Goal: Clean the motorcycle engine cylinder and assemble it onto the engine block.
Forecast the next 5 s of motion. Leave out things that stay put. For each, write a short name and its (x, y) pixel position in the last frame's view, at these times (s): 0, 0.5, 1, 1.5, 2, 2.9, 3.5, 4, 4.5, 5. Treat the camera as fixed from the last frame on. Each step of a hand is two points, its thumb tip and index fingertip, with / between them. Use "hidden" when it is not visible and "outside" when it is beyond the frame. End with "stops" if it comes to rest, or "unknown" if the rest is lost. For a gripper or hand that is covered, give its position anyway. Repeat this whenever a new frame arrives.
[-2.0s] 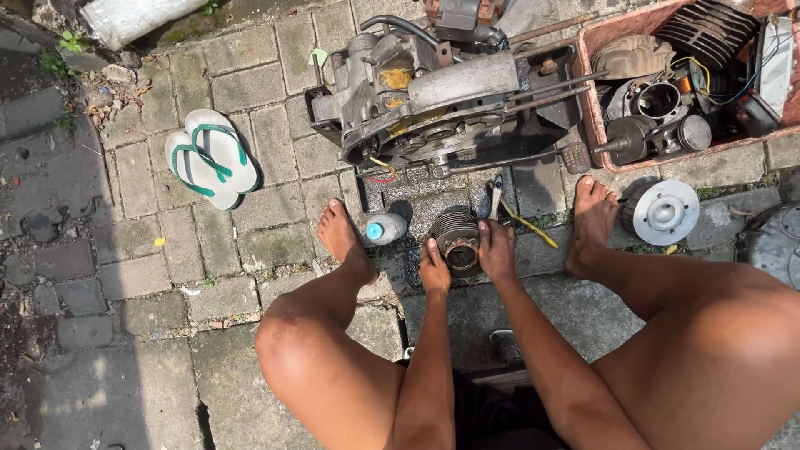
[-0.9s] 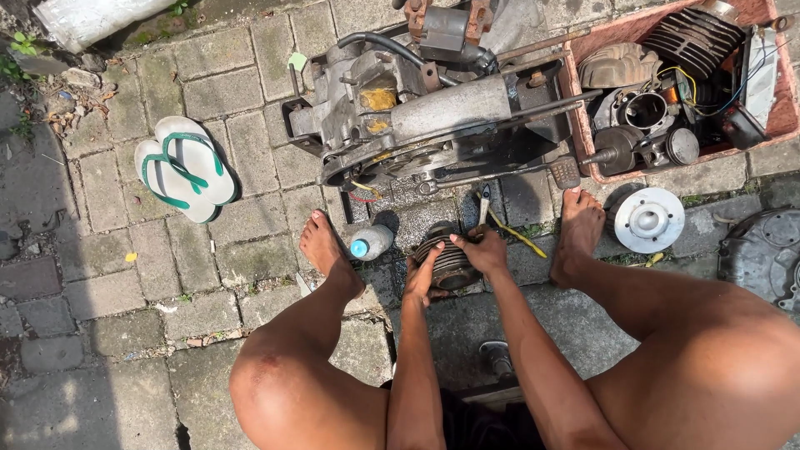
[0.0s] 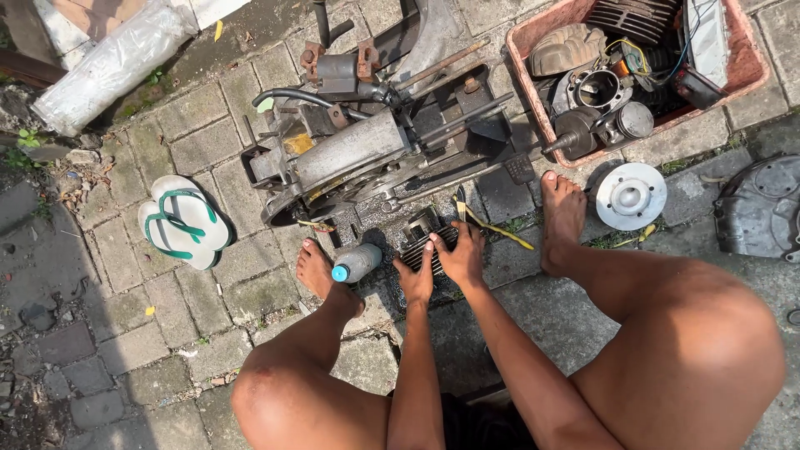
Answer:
motorcycle engine block: (338, 156) (338, 156) (338, 156) (355, 147) (354, 145) (352, 148) (341, 150) (340, 151) (344, 156) (345, 156)
left hand: (430, 244)/(398, 254) (428, 252)/(402, 261) (407, 243)/(391, 245) (329, 242)/(248, 144) (332, 192)/(283, 118) (333, 189)/(285, 118) (333, 184)/(288, 119) (328, 185)/(289, 123) (328, 185)/(290, 123) (321, 190)/(287, 118)
right hand: (432, 238)/(454, 225) (437, 247)/(453, 232) (465, 179)/(471, 158) (456, 145)/(431, 71) (436, 110)/(437, 83) (438, 113)/(436, 82) (431, 116)/(430, 81) (435, 121)/(422, 77) (458, 117)/(447, 76) (442, 113)/(456, 76)

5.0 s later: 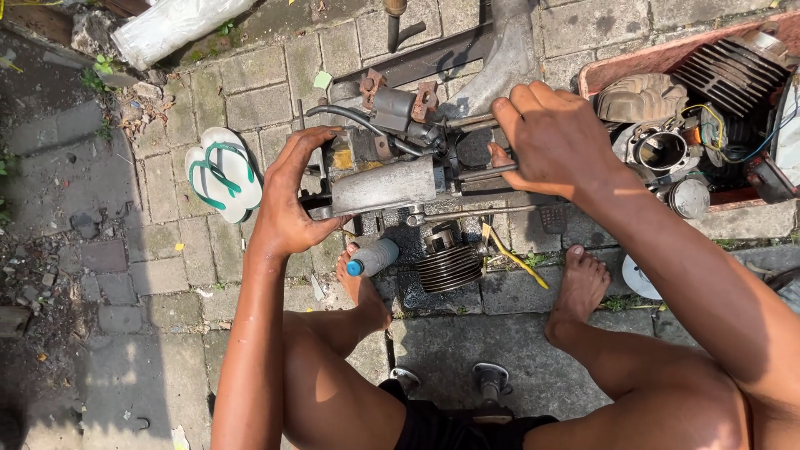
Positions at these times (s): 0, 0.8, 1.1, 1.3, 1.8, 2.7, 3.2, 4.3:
right hand: (490, 152)/(514, 119) (500, 166)/(517, 123) (499, 171)/(511, 117) (496, 167)/(506, 107) (495, 169)/(506, 115) (497, 160)/(502, 123) (497, 157)/(502, 118) (488, 209)/(468, 190)

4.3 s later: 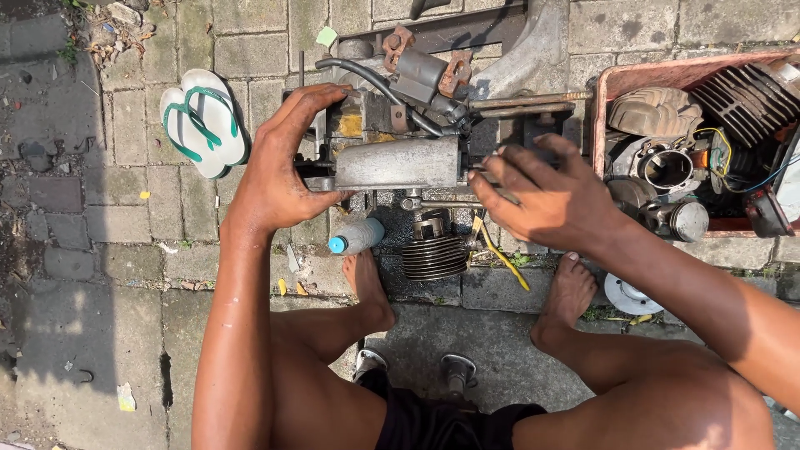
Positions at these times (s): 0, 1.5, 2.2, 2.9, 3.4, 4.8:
wooden-handled paintbrush: (476, 226) (482, 226) (558, 211) (638, 116) (513, 153) (505, 134)
left hand: (361, 185)/(347, 98) (469, 246)/(462, 235) (432, 242)/(427, 229) (494, 262)/(497, 214) (439, 220)/(413, 93) (427, 196)/(417, 93)
right hand: (495, 201)/(481, 177) (475, 224)/(487, 217) (549, 204)/(545, 198) (655, 99)/(659, 93) (536, 189)/(509, 161) (532, 150)/(500, 126)

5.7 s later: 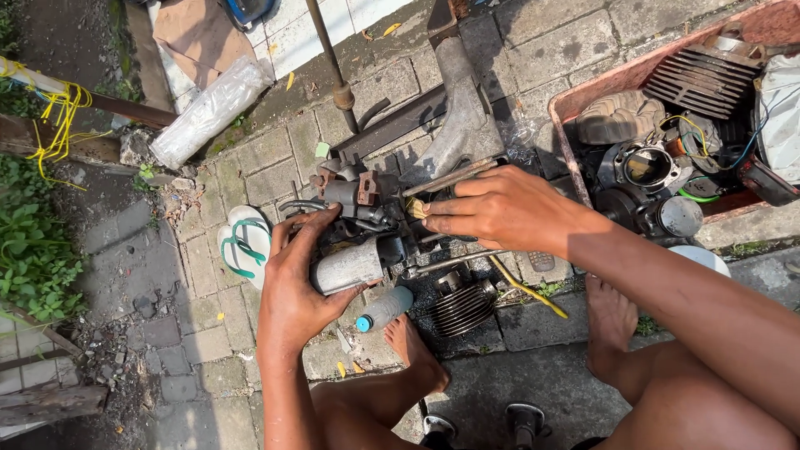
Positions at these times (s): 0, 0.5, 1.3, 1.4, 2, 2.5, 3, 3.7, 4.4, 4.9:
wooden-handled paintbrush: (429, 211) (446, 200) (470, 177) (470, 179) (455, 190) (458, 202) (455, 193) (450, 203) (469, 206) (466, 191)
right hand: (459, 231)/(436, 229) (453, 194)/(441, 188) (486, 169)/(492, 157) (487, 171)/(495, 158) (472, 189)/(457, 180) (476, 199)/(460, 190) (457, 193)/(449, 189) (464, 200)/(448, 199) (485, 209)/(467, 204) (484, 194)/(465, 185)

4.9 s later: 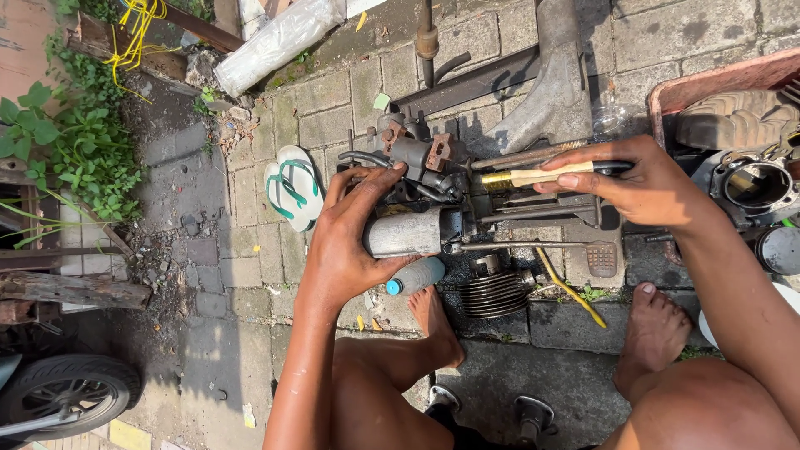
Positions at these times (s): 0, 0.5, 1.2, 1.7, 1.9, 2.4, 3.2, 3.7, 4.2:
wooden-handled paintbrush: (544, 175) (593, 188) (507, 252) (508, 277) (529, 295) (533, 265) (563, 259) (544, 214) (570, 206)
right hand: (565, 183)/(544, 168) (636, 211)/(611, 174) (523, 287)/(514, 267) (521, 301)/(510, 275) (522, 307)/(516, 284) (529, 262)/(530, 259) (575, 257)/(575, 255) (559, 210)/(568, 219) (571, 198)/(595, 211)

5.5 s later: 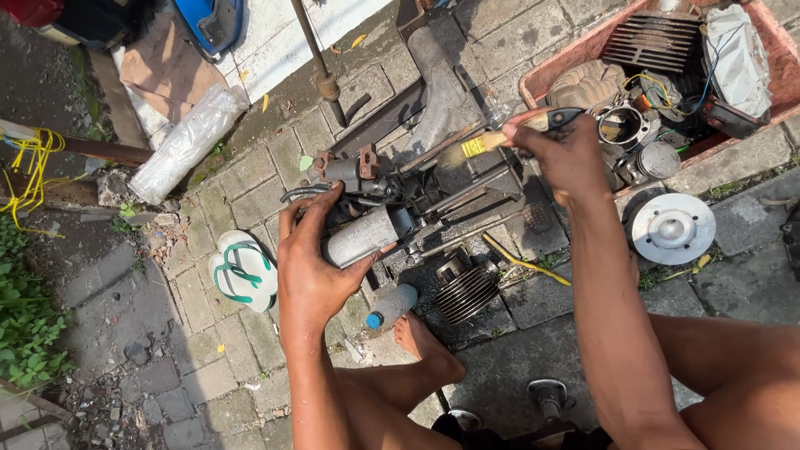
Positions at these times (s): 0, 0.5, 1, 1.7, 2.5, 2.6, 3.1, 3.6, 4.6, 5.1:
motorcycle engine block: (361, 214) (359, 215) (362, 212) (364, 212) (356, 218) (354, 220) (352, 223) (354, 225) (345, 232) (356, 224)
wooden-handled paintbrush: (506, 136) (526, 97) (446, 138) (442, 154) (463, 171) (475, 157) (494, 144) (478, 211) (473, 225) (440, 286)
left hand: (386, 251)/(341, 187) (384, 254)/(342, 188) (387, 250)/(340, 188) (387, 253)/(343, 190) (386, 251)/(341, 189) (386, 253)/(337, 192) (385, 257)/(337, 195) (382, 255)/(336, 194) (376, 260)/(329, 199) (387, 243)/(346, 188)
right hand: (505, 130)/(512, 126) (512, 82)/(516, 87) (457, 162)/(457, 161) (457, 149)/(454, 150) (459, 176)/(464, 173) (474, 166)/(478, 159) (494, 145)/(498, 145) (479, 202)/(483, 207) (473, 225)/(480, 228) (443, 304)/(443, 306)

